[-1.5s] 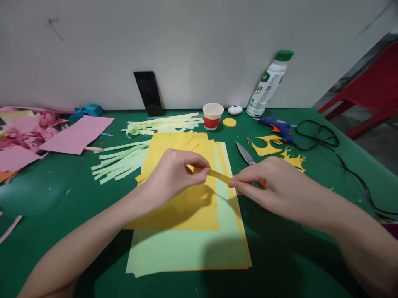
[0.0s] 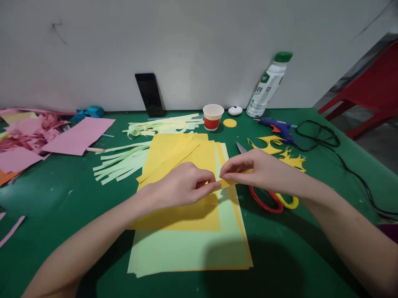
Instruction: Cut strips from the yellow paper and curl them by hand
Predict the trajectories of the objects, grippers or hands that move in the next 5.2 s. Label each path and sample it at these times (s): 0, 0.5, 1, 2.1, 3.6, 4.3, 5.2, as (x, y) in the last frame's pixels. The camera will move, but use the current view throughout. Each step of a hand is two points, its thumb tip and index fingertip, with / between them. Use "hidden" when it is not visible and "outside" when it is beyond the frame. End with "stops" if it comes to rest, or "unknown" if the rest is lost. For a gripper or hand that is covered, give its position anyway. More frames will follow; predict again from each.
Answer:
left hand: (221, 184)/(206, 195) (214, 177)/(201, 190) (210, 186)/(208, 182) (207, 182)/(198, 198) (201, 182)/(202, 190) (207, 179)/(210, 185) (198, 171)/(201, 175)
right hand: (224, 175)/(223, 184) (232, 176)/(235, 183) (233, 185)/(239, 195) (251, 153)/(248, 156) (230, 180)/(232, 185) (222, 183)/(247, 197) (226, 178)/(235, 195)

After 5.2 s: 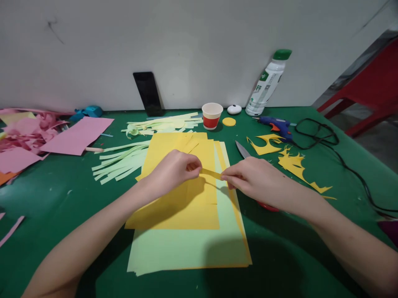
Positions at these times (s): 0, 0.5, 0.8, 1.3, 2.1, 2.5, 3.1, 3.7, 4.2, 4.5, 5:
folded yellow paper strip: (219, 176) (217, 181) (216, 180) (223, 172) (223, 178) (230, 174) (225, 177) (220, 169) (219, 193) (216, 190) (213, 179)
left hand: (197, 170)/(199, 174) (218, 180)/(222, 184) (212, 176)/(214, 181) (207, 162)/(209, 161) (212, 175)/(206, 188) (197, 166)/(193, 177) (198, 168)/(195, 178) (186, 157)/(184, 166) (210, 189)/(210, 179) (210, 188)/(208, 196) (203, 178)/(200, 186)
right hand: (225, 177)/(234, 194) (221, 181)/(238, 198) (220, 179)/(230, 195) (226, 172)/(232, 185) (231, 176)/(229, 180) (241, 174)/(243, 180) (220, 170)/(220, 176) (238, 171)/(240, 178) (230, 190)/(234, 199) (230, 189)/(234, 196) (250, 179)/(257, 184)

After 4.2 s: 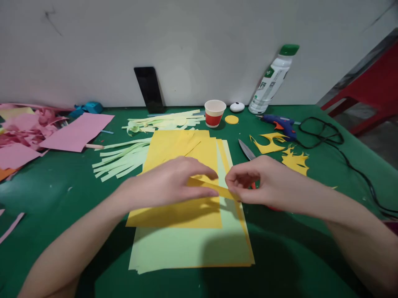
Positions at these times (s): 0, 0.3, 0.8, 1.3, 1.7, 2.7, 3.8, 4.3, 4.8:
folded yellow paper strip: (224, 192) (220, 190) (218, 178) (224, 160) (227, 156) (229, 170) (232, 180) (201, 152) (221, 156)
left hand: (215, 189)/(214, 178) (214, 187)/(211, 195) (207, 177)/(204, 185) (218, 164)/(215, 172) (222, 159)/(217, 176) (230, 168)/(230, 189) (221, 197)/(195, 214) (232, 185)/(246, 189) (221, 166)/(224, 155)
right hand: (235, 190)/(240, 199) (235, 188)/(239, 196) (256, 179)/(263, 184) (271, 146)/(274, 154) (232, 174)/(222, 156) (236, 176)/(224, 161) (264, 123)/(268, 125) (248, 132)/(250, 135) (226, 167)/(235, 156)

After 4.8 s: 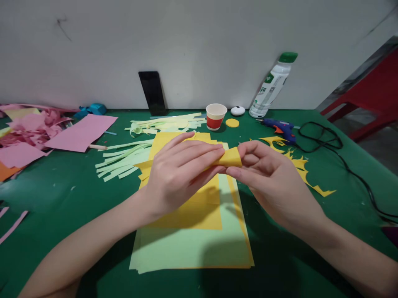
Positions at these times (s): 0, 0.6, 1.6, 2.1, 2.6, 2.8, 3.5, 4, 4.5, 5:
folded yellow paper strip: (223, 157) (223, 160) (208, 178) (200, 191) (201, 184) (221, 174) (221, 184) (222, 174) (235, 172) (228, 180)
left hand: (222, 167)/(225, 156) (222, 169)/(228, 157) (231, 179)/(228, 179) (227, 182)/(228, 190) (229, 183)/(228, 190) (224, 178)/(222, 188) (218, 183)/(213, 194) (209, 172)/(207, 184) (197, 162)/(198, 169) (223, 177)/(224, 179)
right hand: (227, 168)/(236, 158) (230, 168)/(238, 166) (239, 165)/(242, 167) (236, 174)/(238, 184) (229, 175)/(232, 186) (240, 163)/(245, 172) (234, 174)/(230, 175) (244, 174)/(248, 182) (242, 174)/(248, 187) (228, 178)/(231, 191)

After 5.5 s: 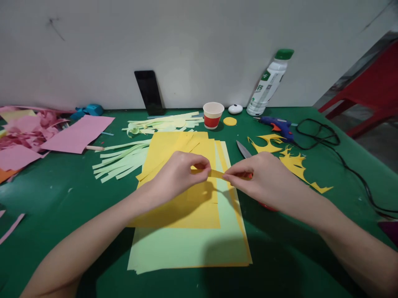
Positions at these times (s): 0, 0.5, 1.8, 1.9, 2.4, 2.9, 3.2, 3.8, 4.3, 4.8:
folded yellow paper strip: (222, 175) (240, 165) (239, 166) (238, 164) (229, 178) (238, 163) (225, 170) (224, 167) (223, 176) (220, 182)
left hand: (207, 170)/(208, 176) (188, 143)/(190, 145) (187, 146)/(188, 150) (187, 140)/(189, 144) (219, 179)/(219, 181) (186, 146)/(187, 149) (211, 169)/(210, 169) (206, 171)/(207, 180) (201, 174)/(200, 173) (212, 186)/(209, 192)
right hand: (226, 174)/(228, 187) (246, 167)/(249, 179) (242, 167)/(243, 179) (243, 167)/(242, 175) (225, 176)/(228, 190) (243, 164)/(241, 174) (229, 169)/(227, 177) (233, 165)/(235, 171) (233, 171)/(236, 179) (226, 179)/(228, 186)

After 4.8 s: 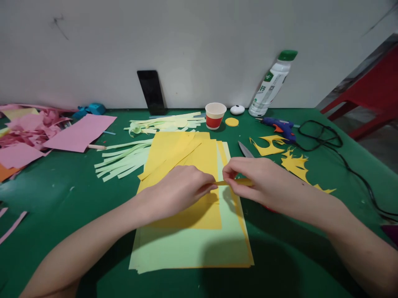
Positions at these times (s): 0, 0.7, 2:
folded yellow paper strip: (223, 183) (229, 173) (225, 173)
left hand: (215, 187)/(211, 192) (215, 183)/(206, 198) (215, 183)/(200, 199)
right hand: (229, 179)/(232, 187) (245, 170)/(246, 177) (238, 170)/(241, 176)

